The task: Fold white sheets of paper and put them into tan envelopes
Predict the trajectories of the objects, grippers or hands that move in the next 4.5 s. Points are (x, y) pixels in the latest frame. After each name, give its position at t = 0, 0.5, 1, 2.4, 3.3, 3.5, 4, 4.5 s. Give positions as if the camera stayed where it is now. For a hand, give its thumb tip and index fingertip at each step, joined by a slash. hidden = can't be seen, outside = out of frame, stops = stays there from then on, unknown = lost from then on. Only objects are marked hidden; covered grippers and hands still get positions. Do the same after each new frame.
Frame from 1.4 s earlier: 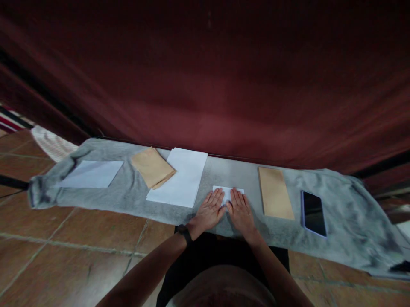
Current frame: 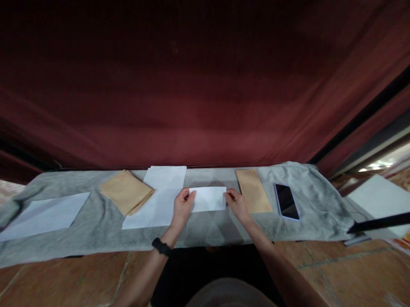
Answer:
left hand: (196, 193)/(195, 196) (195, 202)/(196, 192) (206, 210)/(207, 197) (219, 208)/(217, 195) (208, 209)/(202, 195) (210, 211)/(205, 198) (218, 229)/(216, 208) (218, 230)/(218, 210)
right hand: (226, 194)/(223, 195) (225, 196)/(224, 195) (214, 209)/(212, 199) (225, 224)/(221, 212) (217, 206)/(219, 193) (218, 207)/(221, 194) stops

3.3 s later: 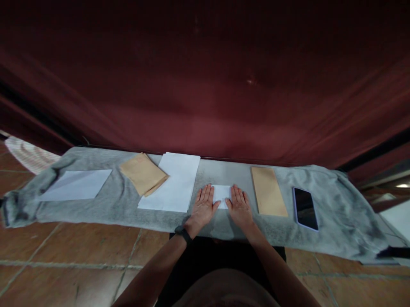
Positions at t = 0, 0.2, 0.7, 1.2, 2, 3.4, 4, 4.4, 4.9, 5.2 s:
left hand: (219, 202)/(214, 187) (221, 204)/(217, 190) (227, 223)/(227, 202) (227, 223)/(229, 204) (216, 211)/(212, 194) (221, 201)/(221, 188) (221, 202)/(213, 186) (218, 201)/(211, 187) (207, 201)/(206, 188) (217, 210)/(219, 195)
right hand: (228, 200)/(231, 188) (229, 201)/(233, 188) (231, 203)/(233, 190) (231, 204)/(233, 191) (228, 212)/(234, 197) (224, 199)/(225, 188) (230, 200)/(233, 187) (234, 200)/(236, 188) (240, 201)/(240, 189) (231, 205)/(230, 192)

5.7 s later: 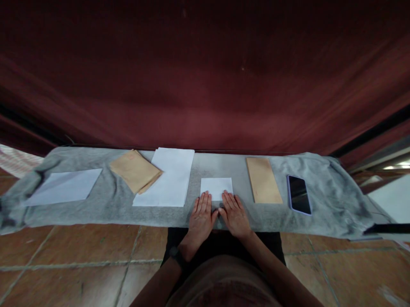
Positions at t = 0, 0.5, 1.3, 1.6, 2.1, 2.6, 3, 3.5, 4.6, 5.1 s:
left hand: (215, 211)/(211, 196) (207, 210)/(199, 195) (213, 200)/(209, 187) (208, 198)/(203, 186) (218, 194)/(219, 183) (212, 190)/(206, 179) (209, 189)/(206, 177) (208, 186)/(210, 182) (212, 191)/(211, 190) (149, 178)/(136, 177)
right hand: (221, 209)/(222, 195) (229, 210)/(232, 195) (226, 199)/(229, 186) (229, 199)/(232, 186) (220, 192)/(220, 182) (224, 191)/(228, 179) (227, 191)/(231, 180) (233, 191)/(233, 180) (229, 187)/(227, 185) (228, 192)/(228, 190)

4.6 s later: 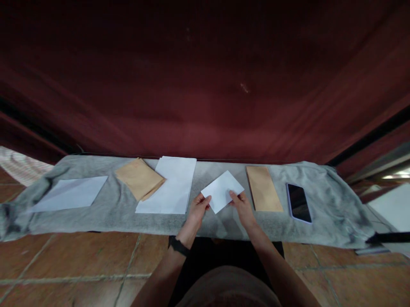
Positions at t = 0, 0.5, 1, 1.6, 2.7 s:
tan envelope: (139, 178) (139, 174) (166, 182) (204, 193) (211, 204)
left hand: (214, 198)/(213, 198) (154, 185)/(141, 184) unknown
right hand: (230, 194)/(229, 192) (229, 200)/(229, 198) (234, 199)/(233, 196) (224, 200)/(220, 200) (235, 204)/(231, 199)

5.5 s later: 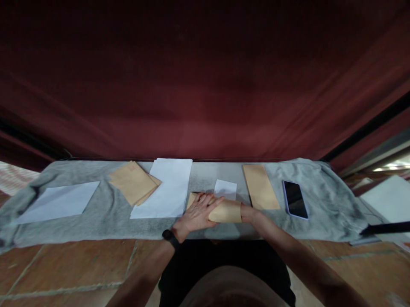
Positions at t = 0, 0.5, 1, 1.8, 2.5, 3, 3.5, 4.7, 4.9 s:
folded white paper: (225, 191) (225, 191) (224, 196) (229, 199) (234, 203) (235, 202) (235, 200) hidden hidden
tan envelope: (215, 208) (199, 203) (190, 208) (191, 208) (196, 206) (204, 206) (207, 207) (211, 204) (214, 197)
left hand: (216, 223)/(223, 199) (205, 212)/(204, 189) (195, 215)/(193, 193) (197, 220)/(197, 193) (200, 220)/(200, 192) (209, 222)/(209, 191) (210, 223)/(212, 193) (211, 219)/(211, 192) (197, 207)/(186, 194)

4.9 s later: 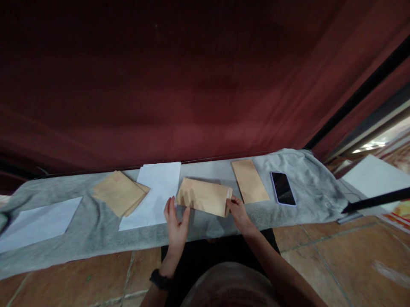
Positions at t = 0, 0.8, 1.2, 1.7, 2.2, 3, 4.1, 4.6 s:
tan envelope: (204, 197) (205, 186) (203, 189) stops
left hand: (188, 209)/(176, 198) (206, 205)/(203, 203) (195, 206)/(194, 201) (213, 183)/(210, 173) (215, 202)/(215, 190) (213, 215)/(217, 206) (212, 213)/(216, 206) (211, 214)/(216, 210)
right hand: (224, 199)/(220, 202) (226, 200)/(227, 200) (218, 211)/(211, 205) (216, 213)/(209, 208) (216, 197)/(210, 190) (203, 186)/(199, 176) (198, 186)/(193, 179) (206, 199)/(198, 196)

